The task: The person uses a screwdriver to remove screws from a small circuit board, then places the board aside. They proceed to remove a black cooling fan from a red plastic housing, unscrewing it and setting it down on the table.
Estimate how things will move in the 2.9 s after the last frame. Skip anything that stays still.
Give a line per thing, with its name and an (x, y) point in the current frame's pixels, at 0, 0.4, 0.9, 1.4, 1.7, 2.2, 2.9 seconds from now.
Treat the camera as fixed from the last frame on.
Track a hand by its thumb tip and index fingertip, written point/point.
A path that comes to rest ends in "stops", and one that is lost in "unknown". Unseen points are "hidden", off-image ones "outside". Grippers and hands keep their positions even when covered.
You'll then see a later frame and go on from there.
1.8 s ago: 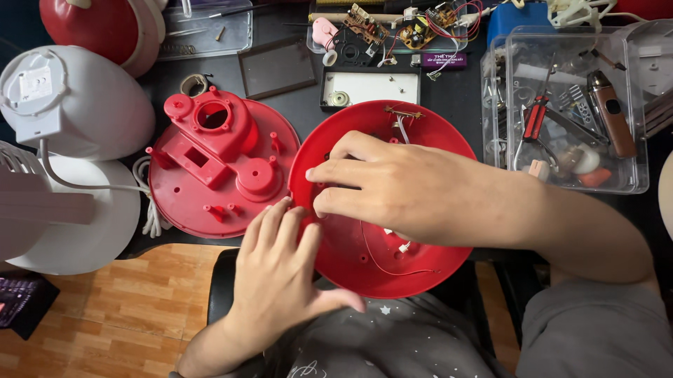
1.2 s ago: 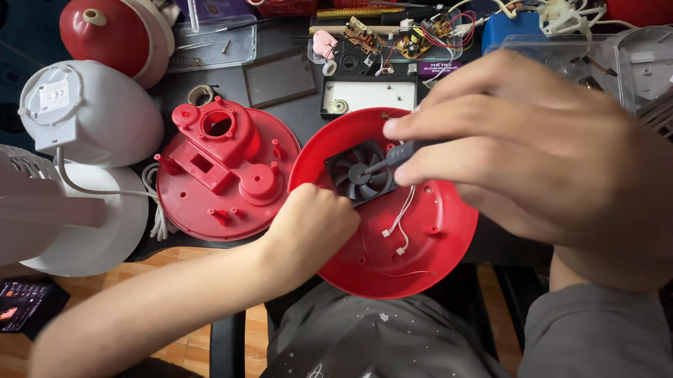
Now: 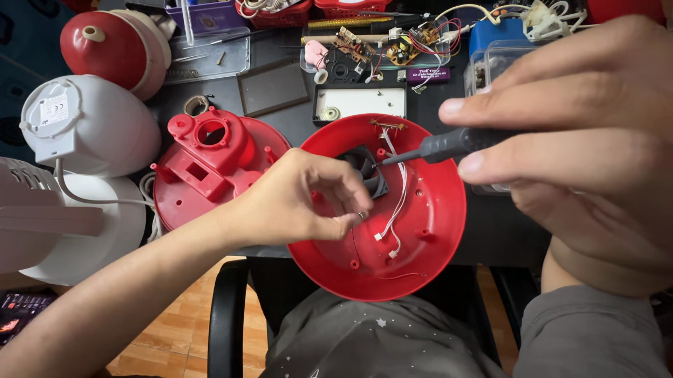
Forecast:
black screwdriver: (447, 145) (451, 143) (468, 141) (459, 143) (454, 145) (484, 143) (501, 151)
left hand: (357, 222)/(367, 212) (362, 225)/(365, 203) (306, 50)/(313, 47) (295, 33)/(290, 15) (278, 19)/(279, 6) (309, 61)/(309, 45) (313, 85)/(333, 85)
right hand: (515, 176)/(464, 167) (520, 168)/(468, 159) (544, 161)/(501, 160) (533, 164)/(481, 161) (521, 166)/(475, 157) (567, 172)/(522, 162) (579, 189)/(507, 170)

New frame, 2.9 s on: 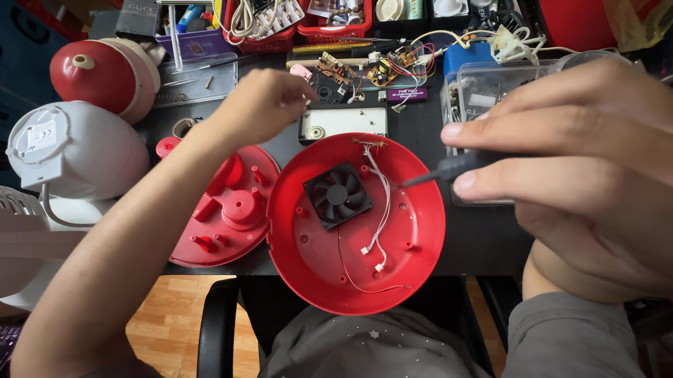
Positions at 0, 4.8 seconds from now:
black cooling fan: (338, 194) (350, 184)
left hand: (297, 106)/(315, 105) (357, 224)/(350, 155)
right hand: (522, 199)/(464, 184) (469, 178)/(426, 184)

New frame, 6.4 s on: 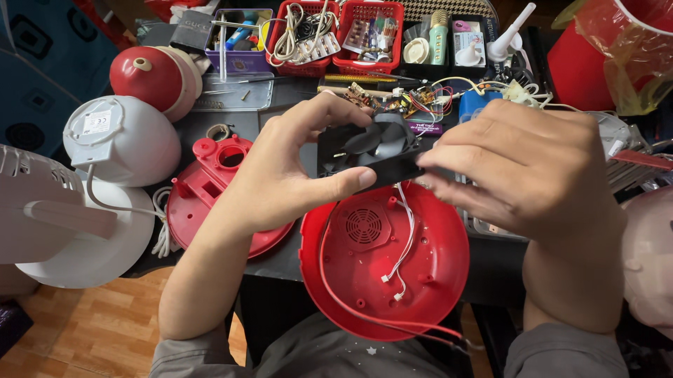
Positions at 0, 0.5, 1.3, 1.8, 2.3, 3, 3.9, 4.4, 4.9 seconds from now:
black cooling fan: (367, 150) (359, 148) (354, 152) (350, 161) (361, 173) (351, 231) (362, 254) (353, 255) (353, 254)
left hand: (371, 175)/(365, 129) (369, 181)/(358, 114) (370, 192)/(345, 118) (365, 204)/(347, 140) (375, 213)/(360, 154) (363, 267)/(347, 239) (371, 289)/(356, 260) (362, 291)/(346, 262) (363, 289)/(347, 261)
right hand: (411, 165)/(427, 159) (409, 174)/(426, 161) (416, 166)/(418, 163) (411, 177)/(410, 170) (442, 147)/(448, 153) (395, 145)/(404, 138) (322, 120)/(319, 112) (294, 126)/(285, 137) (301, 127)/(296, 131)

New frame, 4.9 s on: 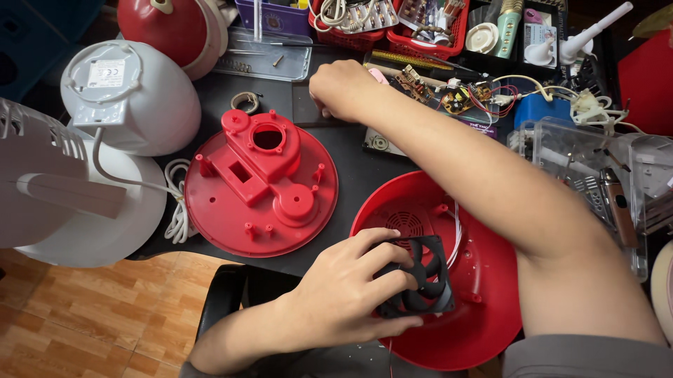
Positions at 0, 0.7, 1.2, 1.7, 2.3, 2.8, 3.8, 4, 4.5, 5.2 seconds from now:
black cooling fan: (414, 276) (424, 251) (497, 221) (549, 203) (534, 208) (534, 207) (567, 187) (604, 176) (600, 181) (588, 182)
left hand: (423, 317)/(409, 283) (427, 288)/(401, 245) (469, 267)/(425, 217) (457, 228)/(465, 220) (454, 247)/(448, 247) (460, 248)/(464, 246) (405, 177)/(398, 186) (368, 110)/(365, 109) (314, 104)/(334, 105) (343, 83)/(357, 79)
right hand: (336, 107)/(329, 111) (415, 185)/(406, 167) (498, 231)/(486, 230) (528, 222)/(530, 206) (531, 231)/(530, 213) (532, 226)/(530, 213) (550, 209)/(554, 198) (567, 208)/(583, 189) (562, 208)/(576, 192) (574, 198)/(568, 194)

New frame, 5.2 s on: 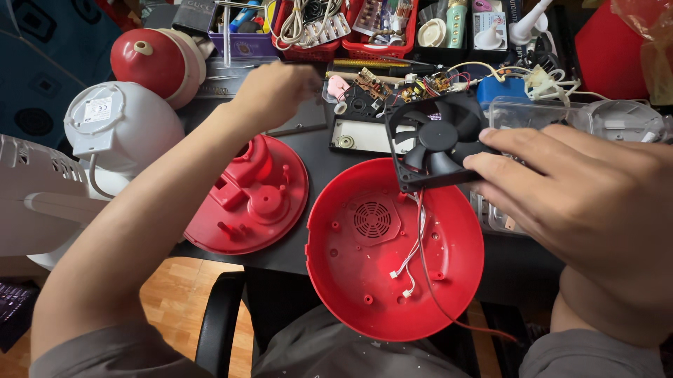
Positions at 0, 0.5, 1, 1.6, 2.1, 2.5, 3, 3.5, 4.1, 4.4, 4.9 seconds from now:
black cooling fan: (437, 139) (394, 140) (232, 47) (227, 82) (224, 84) (225, 83) (233, 83) (222, 84) stops
left hand: (303, 93)/(317, 87) (373, 116)/(386, 91) (213, 39)/(207, 34) (198, 75)/(209, 73) (195, 85)/(200, 80) (198, 83)/(201, 83) (207, 84)/(212, 81) (312, 129)/(312, 125) (368, 248)/(370, 224) (378, 368)/(389, 287) (350, 315)/(347, 324)
right hand: (484, 162)/(478, 160) (450, 169)/(442, 164) (466, 155)/(465, 137) (468, 159)/(468, 140) (467, 159)/(464, 143) (463, 159)/(457, 144) (458, 163)/(454, 146) (452, 169)/(451, 151) (452, 169)/(449, 153) (470, 160)/(471, 143) (473, 124)/(477, 110)

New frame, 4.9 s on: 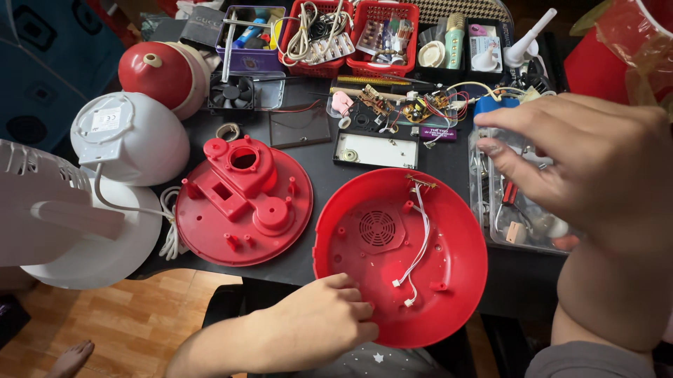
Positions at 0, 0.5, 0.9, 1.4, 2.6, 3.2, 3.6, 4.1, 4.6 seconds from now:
red bowl-shaped plastic housing: (401, 257) (401, 239) (399, 237) (399, 236) (389, 259) (389, 225) (382, 225) (377, 231) (377, 231)
left hand: (355, 323)/(351, 332) (346, 300)/(352, 302) (358, 310)/(354, 287) (345, 275)/(336, 264) (342, 318)/(317, 304) (355, 289)/(337, 277) (354, 304)/(335, 280) (336, 350)/(314, 331) (306, 368)/(290, 343)
right hand: (480, 135)/(484, 122) (492, 125)/(497, 111) (562, 119)/(562, 102) (606, 157)/(599, 120) (490, 126)/(488, 126) (438, 130)/(437, 127) (393, 120)/(393, 117) (327, 132)/(335, 125) (275, 103)/(272, 96)

